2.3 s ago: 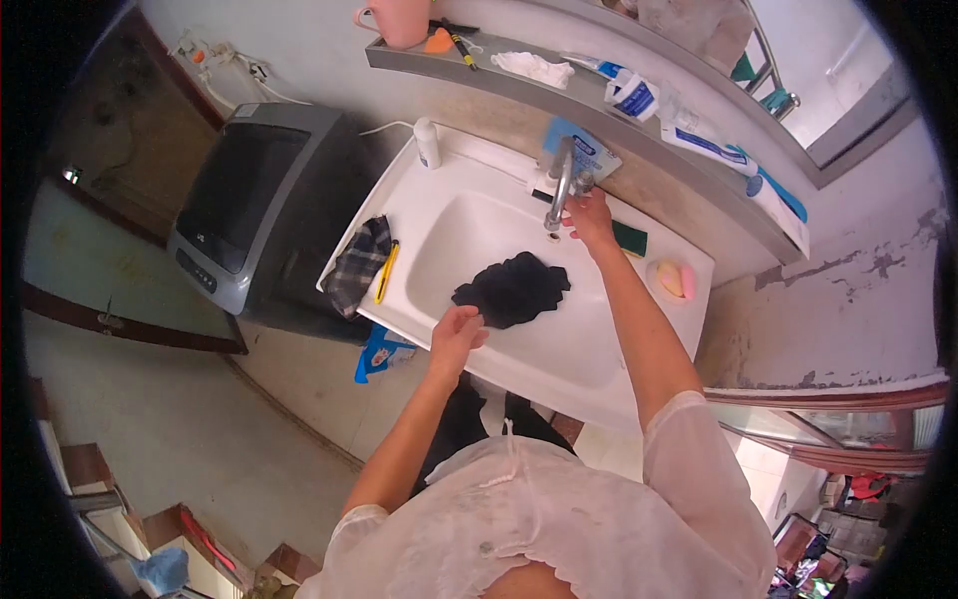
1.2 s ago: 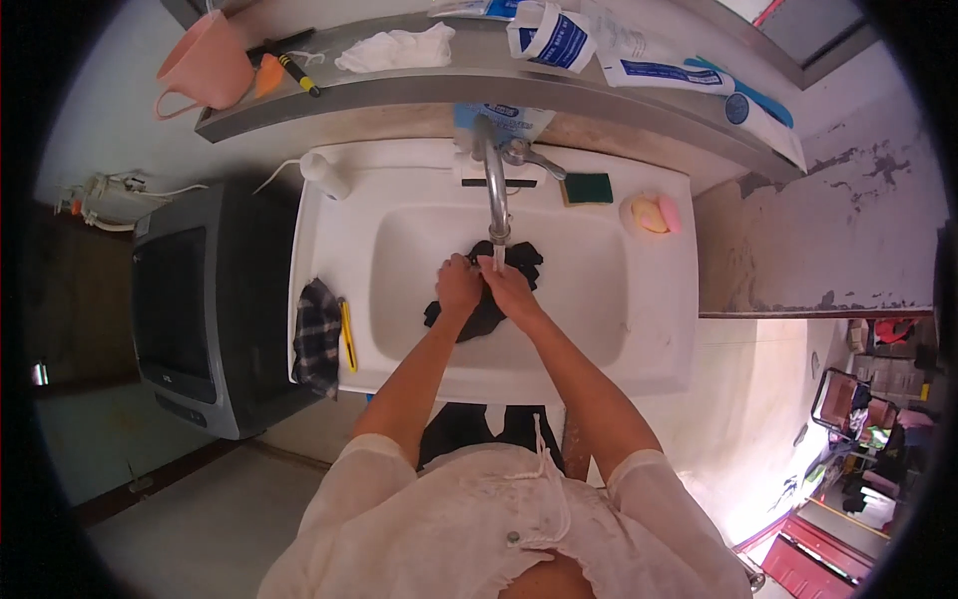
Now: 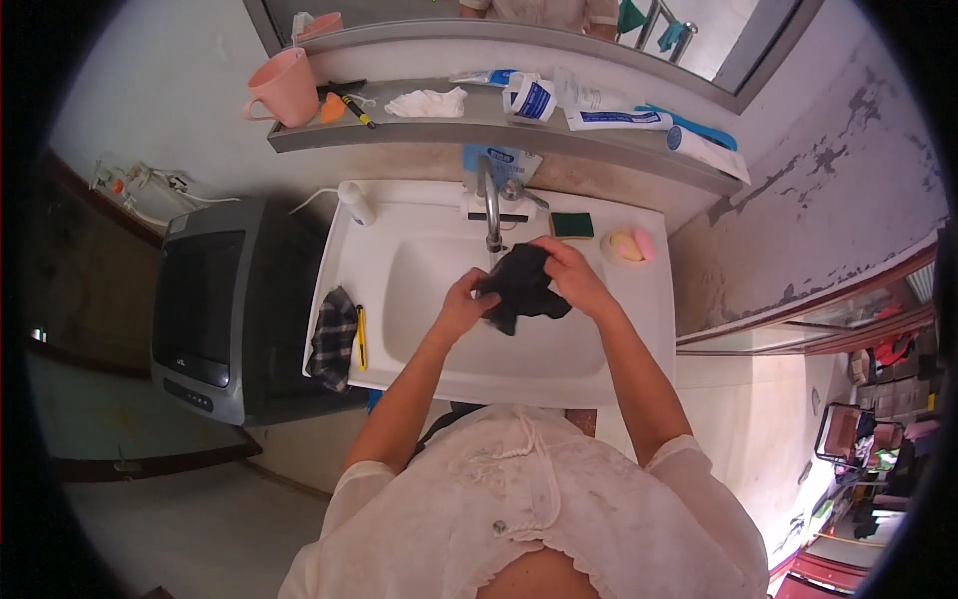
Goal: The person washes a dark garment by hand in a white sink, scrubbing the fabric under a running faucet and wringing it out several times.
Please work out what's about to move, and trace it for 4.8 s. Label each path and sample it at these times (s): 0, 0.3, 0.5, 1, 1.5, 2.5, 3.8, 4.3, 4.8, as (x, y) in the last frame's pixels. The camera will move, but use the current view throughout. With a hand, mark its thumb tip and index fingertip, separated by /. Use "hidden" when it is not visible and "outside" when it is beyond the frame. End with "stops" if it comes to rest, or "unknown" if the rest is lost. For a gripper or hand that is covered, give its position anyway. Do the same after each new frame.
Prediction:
black garment: (521, 285) (486, 281) (518, 284) (490, 284) (510, 264) (503, 275) (502, 293) (509, 277) (506, 305)
left hand: (497, 299)/(491, 283) (496, 268)/(487, 267) (535, 294)/(526, 288) (443, 283)/(439, 270) (486, 268)/(480, 259) (517, 276)/(508, 260) (511, 275)/(502, 277) (510, 310)/(507, 284) (557, 320)/(552, 304)
right hand: (547, 261)/(528, 251) (543, 272)/(536, 266) (520, 271)/(503, 273) (520, 252)/(518, 246) (556, 245)/(549, 224) (512, 254)/(494, 262) (528, 299)/(531, 272) (524, 269)/(523, 251) (538, 284)/(520, 290)

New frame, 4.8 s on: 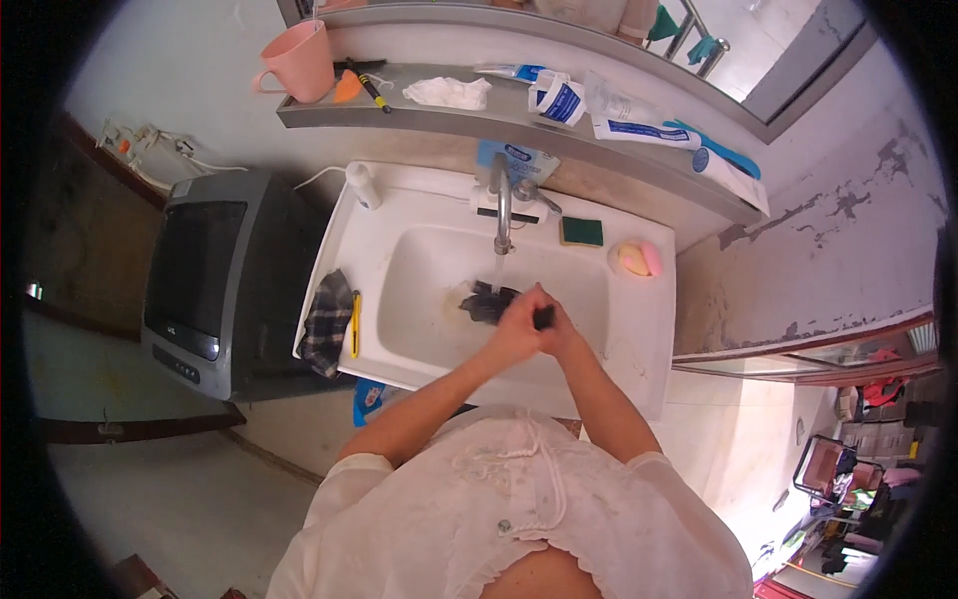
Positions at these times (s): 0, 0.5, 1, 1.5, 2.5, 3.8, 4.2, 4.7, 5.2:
black garment: (501, 307) (495, 295) (520, 294) (532, 315) (506, 304) (541, 311) (519, 289) (481, 293) (511, 326)
left hand: (552, 327)/(549, 310) (467, 293)/(456, 295) (492, 298)/(496, 276) (568, 337)/(567, 318) (508, 256)/(503, 263) (557, 332)/(554, 311) (508, 284)/(504, 267) (466, 270)/(468, 269) (426, 276)/(408, 254)
right hand: (537, 288)/(517, 291) (525, 292)/(522, 276) (552, 273)/(534, 257) (541, 297)/(520, 297) (508, 266)/(501, 269) (542, 290)/(525, 295) (524, 263)/(503, 267) (510, 287)/(517, 281) (509, 325)/(516, 306)

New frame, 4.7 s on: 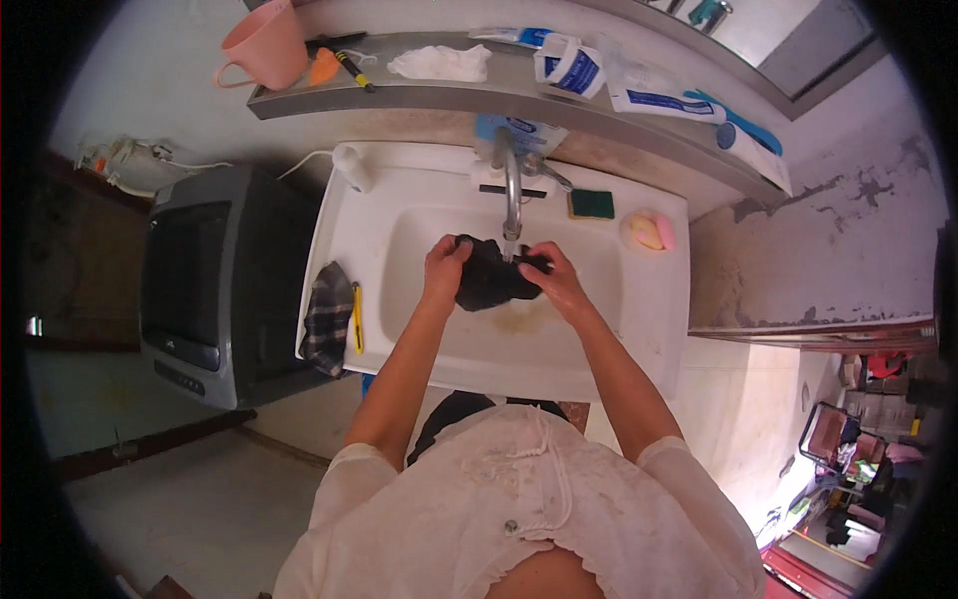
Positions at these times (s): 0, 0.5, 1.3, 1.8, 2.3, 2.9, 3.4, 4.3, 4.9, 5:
black garment: (493, 276) (524, 306) (498, 291) (481, 290) (531, 318) (541, 273) (535, 274) (547, 312) (500, 295) (501, 296)
left hand: (476, 251)/(478, 250) (432, 257)/(412, 235) (479, 332)/(482, 321) (448, 319)/(443, 304) (549, 299)/(545, 308) (523, 298)/(523, 303) (483, 240)/(482, 243) (549, 316)/(544, 300) (465, 295)/(462, 288) (471, 299)/(468, 291)
right hand: (523, 267)/(530, 260) (523, 305)/(529, 285) (550, 314)/(553, 300) (474, 313)/(484, 306) (548, 296)/(531, 300) (560, 255)/(552, 248) (592, 266)/(597, 261) (562, 295)/(545, 307) (545, 261)/(537, 259) (541, 264)/(534, 261)

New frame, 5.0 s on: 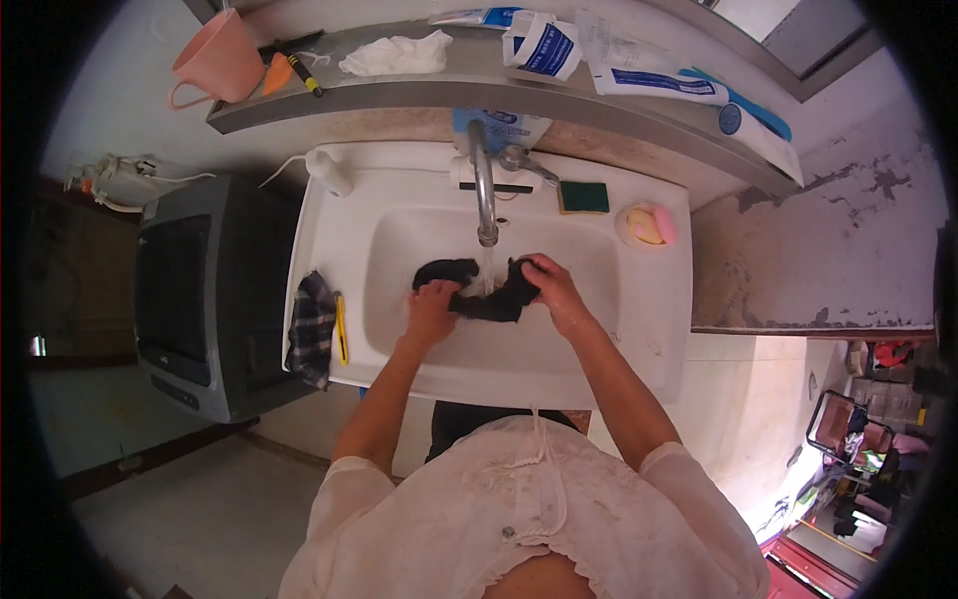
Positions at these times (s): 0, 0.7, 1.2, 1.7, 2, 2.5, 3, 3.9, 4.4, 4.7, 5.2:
black garment: (485, 299) (509, 288) (504, 272) (506, 301) (570, 312) (514, 275) (512, 283) (541, 287) (504, 283) (493, 287) (484, 305)
left hand: (456, 303)/(453, 294) (475, 271)/(473, 273) (410, 257)/(406, 237) (478, 297)/(448, 281) (583, 343)/(576, 321) (502, 247)/(483, 246) (464, 326)/(470, 314) (558, 288)/(539, 271) (462, 264)/(448, 274) (410, 262)/(417, 273) (465, 310)/(458, 306)
right hand: (525, 264)/(518, 261) (544, 269)/(533, 262) (591, 256)/(589, 237) (554, 307)/(562, 300) (563, 278)/(542, 286) (517, 249)/(508, 255) (571, 291)/(570, 275) (528, 277)/(513, 270) (539, 278)/(547, 262) (549, 263)/(564, 246) (510, 327)/(508, 321)

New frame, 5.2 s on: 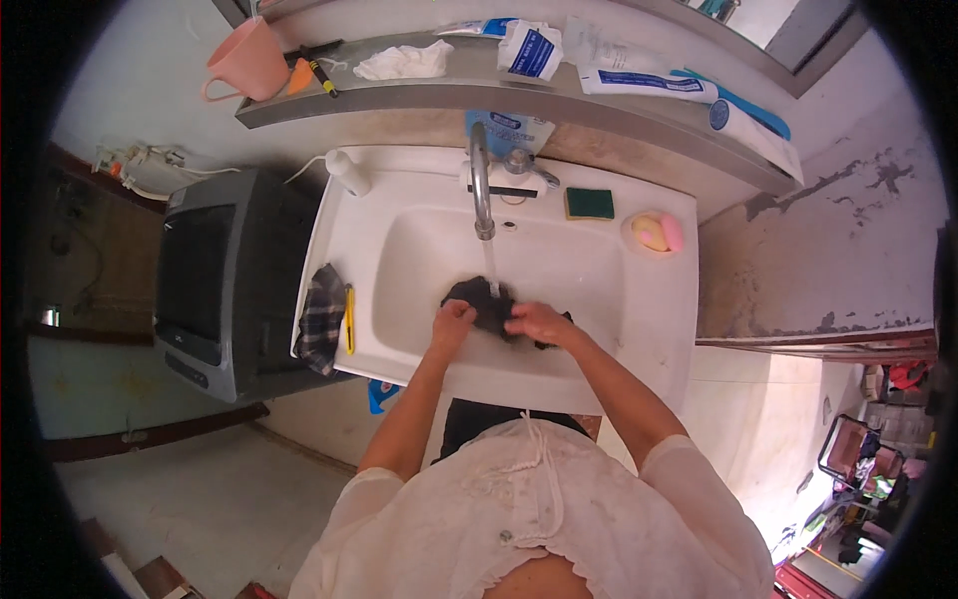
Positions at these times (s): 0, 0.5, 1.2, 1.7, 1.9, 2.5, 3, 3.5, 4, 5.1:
black garment: (493, 308) (534, 301) (500, 258) (499, 304) (510, 319) (504, 258) (489, 294) (511, 289) (517, 295) (553, 264)
left hand: (475, 313)/(469, 308) (522, 275)/(526, 272) (426, 260)/(435, 272) (478, 338)/(479, 318) (509, 321)/(504, 311) (410, 269)/(408, 273) (452, 311)/(445, 303) (481, 263)/(493, 270) (484, 267)/(475, 268) (511, 301)/(517, 281)
right hand: (516, 331)/(515, 325) (571, 284)/(556, 294) (566, 266)/(570, 258) (532, 323)/(526, 301) (525, 328)/(519, 304) (606, 294)/(590, 272) (509, 338)/(520, 311) (525, 286)/(518, 283) (547, 279)/(532, 283) (560, 267)/(549, 249)

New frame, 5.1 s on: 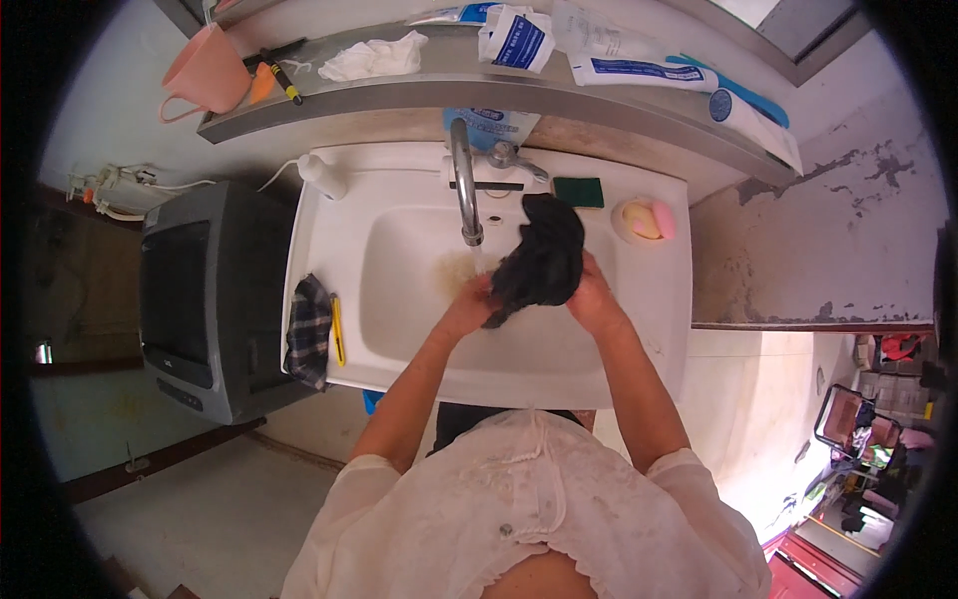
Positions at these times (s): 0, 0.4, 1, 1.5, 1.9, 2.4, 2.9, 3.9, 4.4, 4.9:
black garment: (540, 259) (512, 275) (468, 304) (536, 308) (500, 313) (490, 281) (504, 278) (469, 275) (493, 282) (517, 319)
left hand: (500, 298)/(504, 277) (419, 266)/(423, 256) (443, 289)/(429, 290) (557, 301)/(548, 300) (474, 256)/(463, 259) (430, 295)/(426, 283) (480, 266)/(499, 266) (443, 296)/(433, 283) (459, 269)/(472, 270) (523, 283)/(516, 279)
right hand: (550, 264)/(537, 246) (580, 282)/(583, 268) (488, 326)/(484, 317) (538, 281)/(514, 286) (508, 272)/(499, 278) (516, 329)/(517, 313) (547, 259)/(536, 248) (514, 311)/(519, 296) (538, 257)/(519, 255) (517, 280)/(498, 279)

